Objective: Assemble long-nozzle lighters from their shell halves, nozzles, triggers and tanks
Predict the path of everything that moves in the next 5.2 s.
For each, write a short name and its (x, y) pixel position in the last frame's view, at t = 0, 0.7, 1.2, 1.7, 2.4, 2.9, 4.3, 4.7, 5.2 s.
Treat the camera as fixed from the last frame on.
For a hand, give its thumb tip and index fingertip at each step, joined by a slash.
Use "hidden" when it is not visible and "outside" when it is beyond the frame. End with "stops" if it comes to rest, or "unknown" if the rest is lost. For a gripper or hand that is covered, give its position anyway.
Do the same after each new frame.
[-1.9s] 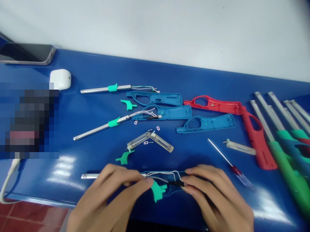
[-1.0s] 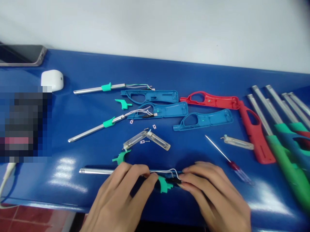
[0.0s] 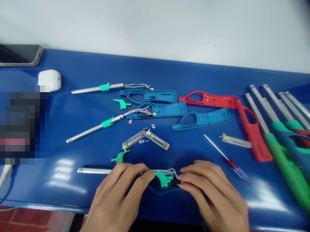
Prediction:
green plastic trigger: (163, 179) (163, 194) (159, 184) (161, 184) (165, 184) (166, 185) (166, 185) (164, 182) (163, 183)
left hand: (135, 181)/(152, 174) (133, 195)/(151, 191) (131, 189)/(147, 183) (135, 188)/(152, 183) (137, 186)/(154, 180) (137, 189)/(156, 181) (135, 187)/(159, 181) (139, 179)/(157, 173) (134, 179)/(152, 176)
right hand: (185, 180)/(180, 181) (185, 181)/(180, 181) (186, 181)/(181, 181) (185, 183)/(181, 183) (185, 185)/(181, 185) (184, 185)/(180, 186) (184, 187)/(178, 187) (180, 187)/(176, 187) (181, 188)/(178, 189)

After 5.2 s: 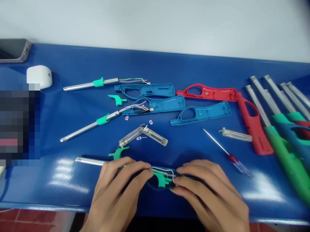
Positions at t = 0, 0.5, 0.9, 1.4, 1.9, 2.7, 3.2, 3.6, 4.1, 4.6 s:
metal nozzle with green collar and wires: (117, 165) (116, 165) (116, 165) (116, 164) (116, 165) (115, 170) (115, 170) (116, 171) (114, 172) (108, 173)
left hand: (132, 177)/(151, 173) (135, 180)/(152, 173) (151, 180)/(154, 174) (151, 178)/(153, 174) (155, 175)/(155, 166) (152, 174)/(155, 176) (153, 173)/(156, 175) (153, 175)/(156, 178) (150, 174)/(163, 167) (132, 154)/(144, 148)
right hand: (180, 184)/(178, 185) (181, 182)/(174, 187) (182, 188)/(174, 184) (181, 189)/(172, 187) (178, 185)/(173, 173) (183, 180)/(169, 177) (188, 177)/(176, 178) (187, 169)/(176, 173) (183, 170)/(174, 176) (173, 151)/(150, 139)

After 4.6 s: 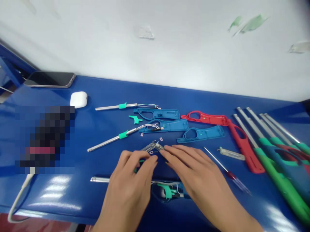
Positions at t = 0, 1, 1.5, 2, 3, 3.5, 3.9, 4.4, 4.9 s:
clear fuel tank: (163, 148) (192, 159) (203, 159) (206, 164) (193, 177) (191, 176) (192, 178) (189, 180) (188, 185)
small pink clip: (151, 153) (151, 153) (151, 153) (160, 157) (187, 171) (187, 169) (190, 176) (184, 177) (183, 185)
left hand: (148, 165)/(159, 160) (146, 155)/(151, 152) (150, 151)/(152, 147) (151, 150)/(154, 149) (189, 167)/(189, 172) (184, 168)/(190, 171) (184, 168)/(191, 178) (178, 174)/(175, 192) (183, 180)/(172, 201)
right hand: (181, 165)/(163, 153) (207, 171)/(197, 165) (203, 166)/(201, 149) (203, 167)/(199, 156) (194, 178)/(189, 167) (197, 176)/(192, 165) (198, 176)/(193, 162) (199, 177)/(191, 164) (204, 179)/(184, 170)

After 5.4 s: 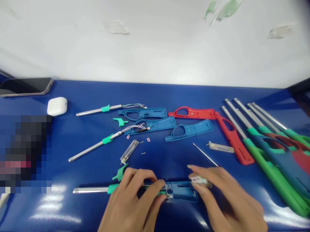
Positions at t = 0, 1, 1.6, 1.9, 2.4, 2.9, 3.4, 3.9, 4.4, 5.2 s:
clear fuel tank: (201, 182) (180, 197) (180, 198) (180, 198) (184, 189) (184, 189) (182, 188) (182, 186) (184, 184) (184, 185)
small pink clip: (197, 180) (171, 199) (170, 199) (171, 200) hidden hidden hidden hidden hidden hidden
left hand: (154, 191)/(166, 183) (147, 193)/(158, 187) (147, 194)/(160, 184) (149, 191)/(162, 185) (148, 193)/(164, 187) (148, 192)/(164, 187) (150, 195)/(166, 187) (150, 195)/(163, 188) (155, 194)/(164, 184) (160, 196)/(165, 186)
right hand: (199, 182)/(193, 173) (180, 184)/(170, 187) (182, 184)/(170, 188) (183, 185)/(171, 187) (181, 189)/(177, 191) (180, 187)/(175, 189) (177, 191)/(170, 188) (178, 189)/(169, 184) (182, 187)/(174, 179) (185, 187)/(171, 175)

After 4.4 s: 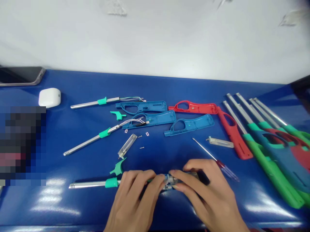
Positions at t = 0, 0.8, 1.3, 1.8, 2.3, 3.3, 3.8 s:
blue lighter shell half: (168, 182) (167, 183) (167, 183) (167, 182) (167, 182) (166, 184) (163, 179)
left hand: (153, 188)/(162, 178) (158, 190)/(164, 180) (159, 190)/(165, 180) (156, 190)/(165, 180) (155, 189)/(167, 181) (120, 189)/(132, 184) (113, 188)/(130, 185)
right hand: (180, 181)/(173, 173) (184, 181)/(170, 170) (185, 184)/(172, 175) (187, 178)/(170, 171) (186, 179)/(170, 172) (175, 193)/(169, 183) (221, 172)/(208, 163)

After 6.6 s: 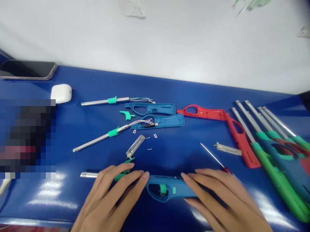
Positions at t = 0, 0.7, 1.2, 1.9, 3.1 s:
metal nozzle with green collar and wires: hidden (120, 176) (120, 178) (120, 180) (131, 183)
blue lighter shell half: (173, 179) (173, 179) (172, 182) (174, 183) (178, 185)
right hand: (200, 198)/(182, 177) (194, 195)/(180, 177) (191, 192)/(181, 175) (189, 188)/(182, 172) (191, 190)/(185, 174)

